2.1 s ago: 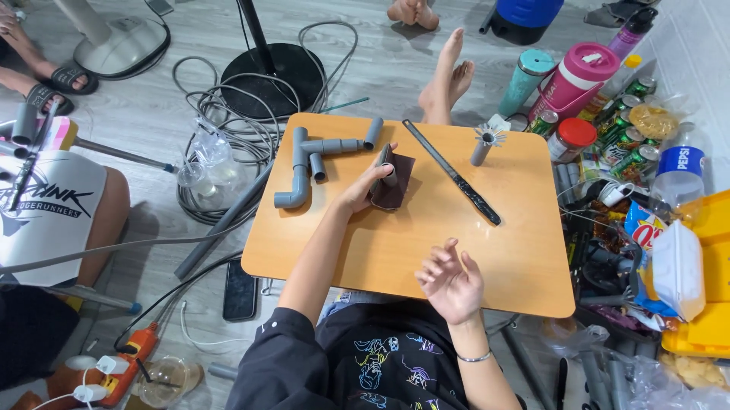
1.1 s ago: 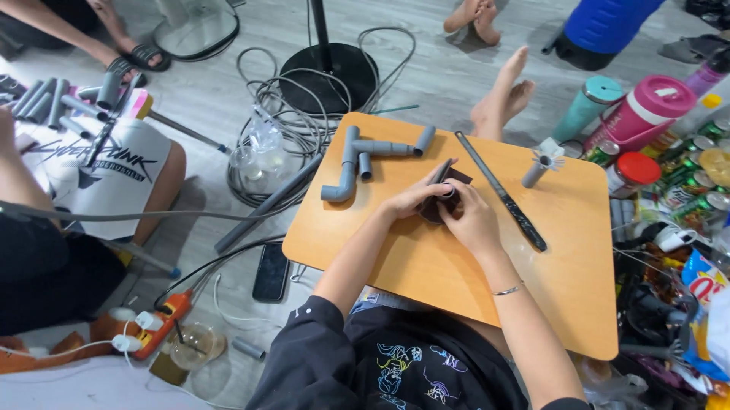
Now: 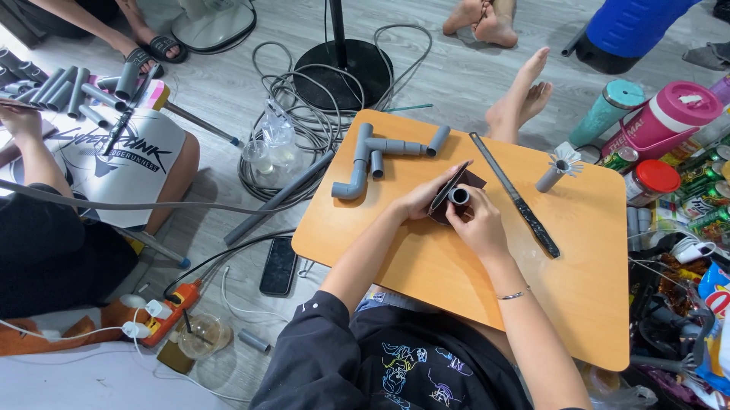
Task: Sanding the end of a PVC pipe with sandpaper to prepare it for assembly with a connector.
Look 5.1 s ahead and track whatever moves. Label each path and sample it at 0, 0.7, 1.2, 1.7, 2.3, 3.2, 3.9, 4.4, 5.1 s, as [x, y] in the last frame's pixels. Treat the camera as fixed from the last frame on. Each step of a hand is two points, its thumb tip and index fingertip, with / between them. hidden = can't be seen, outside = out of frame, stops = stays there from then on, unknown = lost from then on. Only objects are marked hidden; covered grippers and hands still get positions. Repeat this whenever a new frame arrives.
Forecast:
short gray PVC pipe: [459, 197] [478, 182] [455, 193] [458, 188] [454, 193] [461, 193] [450, 199] [454, 195] [457, 197]
right hand: [449, 204]/[457, 187] [466, 186]/[479, 175] [447, 196]/[457, 181] [448, 194]/[461, 183] [447, 200]/[456, 183] [448, 196]/[461, 182] [435, 205]/[449, 188] [444, 197]/[456, 182] [445, 201]/[456, 185]

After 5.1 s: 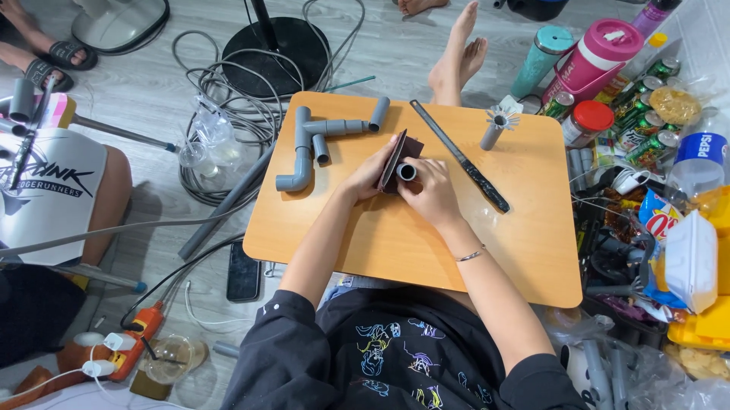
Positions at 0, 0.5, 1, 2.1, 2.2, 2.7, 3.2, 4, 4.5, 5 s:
short gray PVC pipe: [406, 172] [407, 169] [424, 162] [415, 174] [417, 172] [413, 171] [414, 167] [390, 187] [437, 160] [434, 154]
folded maroon sandpaper: [398, 162] [400, 165] [399, 178] [402, 169] [402, 169] [401, 166] [399, 164] [398, 157] [406, 177] [404, 176]
left hand: [394, 137]/[405, 148] [400, 139]/[408, 150] [406, 149]/[420, 157] [403, 145]/[411, 150] [402, 145]/[410, 149] [404, 142]/[414, 143] [409, 138]/[414, 133] [391, 132]/[408, 143] [422, 155]/[425, 151] [423, 153]/[428, 151]
right hand: [396, 178]/[403, 161] [399, 173]/[405, 159] [412, 163]/[423, 148] [401, 183]/[409, 167] [405, 184]/[410, 170] [397, 180]/[405, 163] [394, 176]/[404, 160] [379, 192]/[390, 174] [423, 161]/[433, 147] [418, 160]/[442, 138]

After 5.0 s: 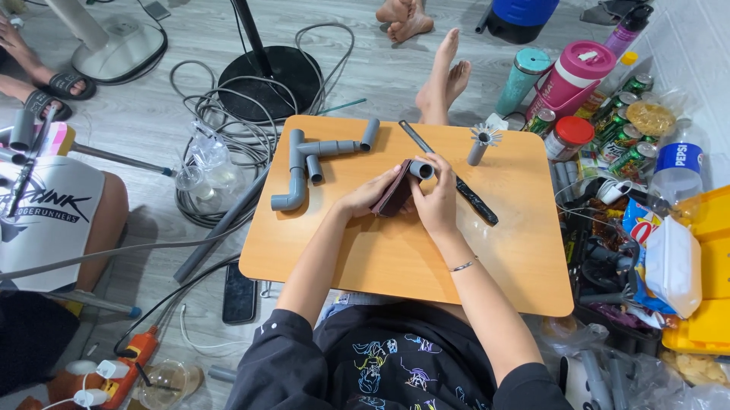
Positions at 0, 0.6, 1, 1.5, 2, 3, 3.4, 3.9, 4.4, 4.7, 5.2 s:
short gray PVC pipe: [421, 170] [407, 172] [376, 196] [413, 174] [390, 194] [420, 170] [402, 184] [385, 198] [393, 192] [402, 188] [410, 181]
folded maroon sandpaper: [394, 191] [390, 190] [383, 171] [395, 191] [388, 179] [391, 192] [388, 183] [387, 173] [391, 177] [392, 185] [391, 188]
left hand: [410, 169]/[415, 168] [397, 165]/[402, 168] [373, 145]/[395, 151] [398, 165]/[408, 171] [387, 151]/[399, 163] [404, 169]/[411, 166] [390, 157]/[400, 162] [378, 149]/[397, 152] [385, 156]/[397, 158] [394, 159]/[405, 161] [402, 163]/[408, 160]
right hand: [406, 176]/[428, 154] [397, 178]/[405, 155] [369, 204]/[371, 182] [404, 180]/[411, 163] [380, 198]/[389, 179] [409, 172]/[418, 160] [390, 190]/[396, 176] [375, 207]/[377, 193] [382, 201]/[385, 186] [392, 190]/[397, 177] [395, 185]/[404, 171]

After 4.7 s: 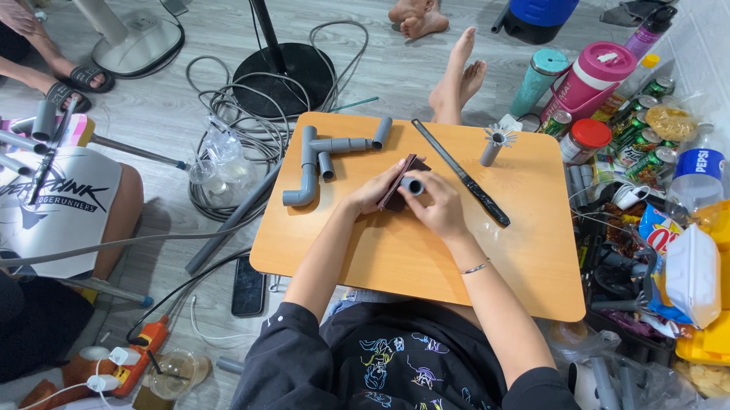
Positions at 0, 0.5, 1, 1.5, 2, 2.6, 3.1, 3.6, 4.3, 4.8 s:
short gray PVC pipe: [412, 186] [421, 179] [416, 180] [408, 184] [419, 177] [422, 175] [399, 192] [404, 181] [427, 172] [454, 160]
left hand: [405, 157]/[416, 159] [413, 161]/[418, 158] [401, 154]/[412, 167] [400, 146]/[413, 164] [404, 155]/[415, 173] [407, 157]/[415, 178] [391, 144]/[405, 170] [409, 142]/[419, 167] [402, 151]/[412, 175] [400, 154]/[377, 126]
right hand: [402, 188]/[408, 175] [406, 183]/[415, 169] [404, 182]/[409, 168] [396, 193]/[403, 175] [406, 182]/[415, 166] [409, 178]/[416, 163] [394, 198]/[395, 180] [393, 193]/[406, 180] [415, 175]/[424, 162] [460, 156]/[469, 148]

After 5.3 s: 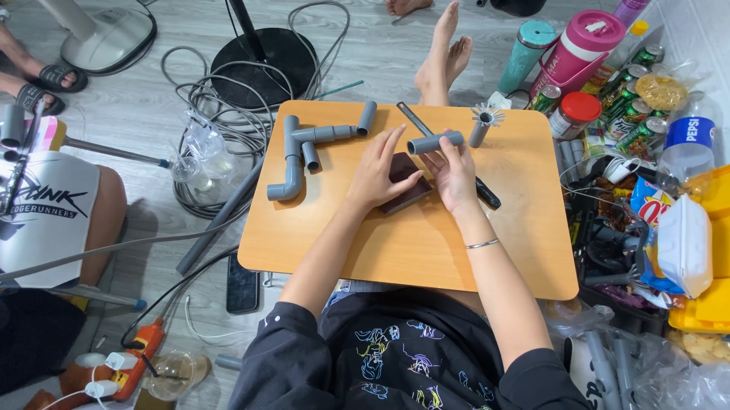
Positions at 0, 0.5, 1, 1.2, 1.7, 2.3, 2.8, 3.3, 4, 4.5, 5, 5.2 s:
short gray PVC pipe: [435, 142] [434, 146] [430, 158] [429, 159] [424, 154] [417, 156] [397, 169] [421, 157] [387, 184] [404, 170] [401, 174] [414, 162]
folded maroon sandpaper: [404, 184] [399, 183] [394, 163] [393, 155] [393, 164] [386, 158] [383, 165] [391, 177] [389, 162] [387, 168] stops
left hand: [421, 174]/[403, 128] [407, 171]/[385, 158] [385, 139]/[386, 126] [378, 136]/[377, 118] [386, 150]/[384, 137] [364, 123]/[387, 121] [380, 141]/[395, 136] [392, 152]/[409, 143] [383, 138]/[397, 148] [384, 142]/[398, 151] [382, 141]/[395, 145] [382, 143]/[397, 152]
right hand: [444, 138]/[448, 128] [446, 141]/[435, 136] [435, 156]/[425, 129] [430, 159]/[424, 129] [417, 155]/[420, 142] [403, 167]/[413, 147] [389, 180]/[396, 162] [409, 163]/[419, 148] [376, 194]/[384, 175] [390, 182]/[398, 164] [389, 187]/[396, 167] [400, 174]/[410, 158]

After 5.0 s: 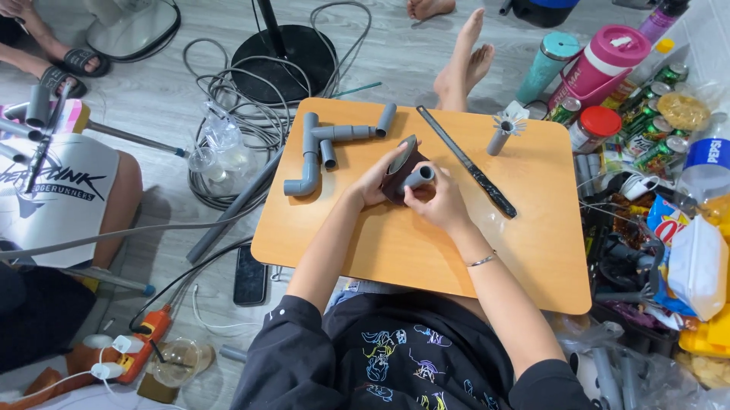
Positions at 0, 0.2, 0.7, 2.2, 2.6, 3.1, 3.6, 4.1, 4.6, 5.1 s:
short gray PVC pipe: [419, 178] [433, 167] [414, 188] [450, 164] [428, 188] [435, 184] stops
left hand: [402, 144]/[414, 149] [402, 146]/[416, 156] [404, 147]/[421, 153] [405, 144]/[427, 143] [402, 151]/[415, 139] [402, 150]/[419, 142] [409, 155]/[424, 149] stops
right hand: [406, 190]/[414, 171] [417, 178]/[429, 162] [405, 196]/[414, 181] [439, 158]/[447, 156] [412, 185]/[411, 178] [420, 176]/[418, 175] [415, 172]/[423, 180] stops

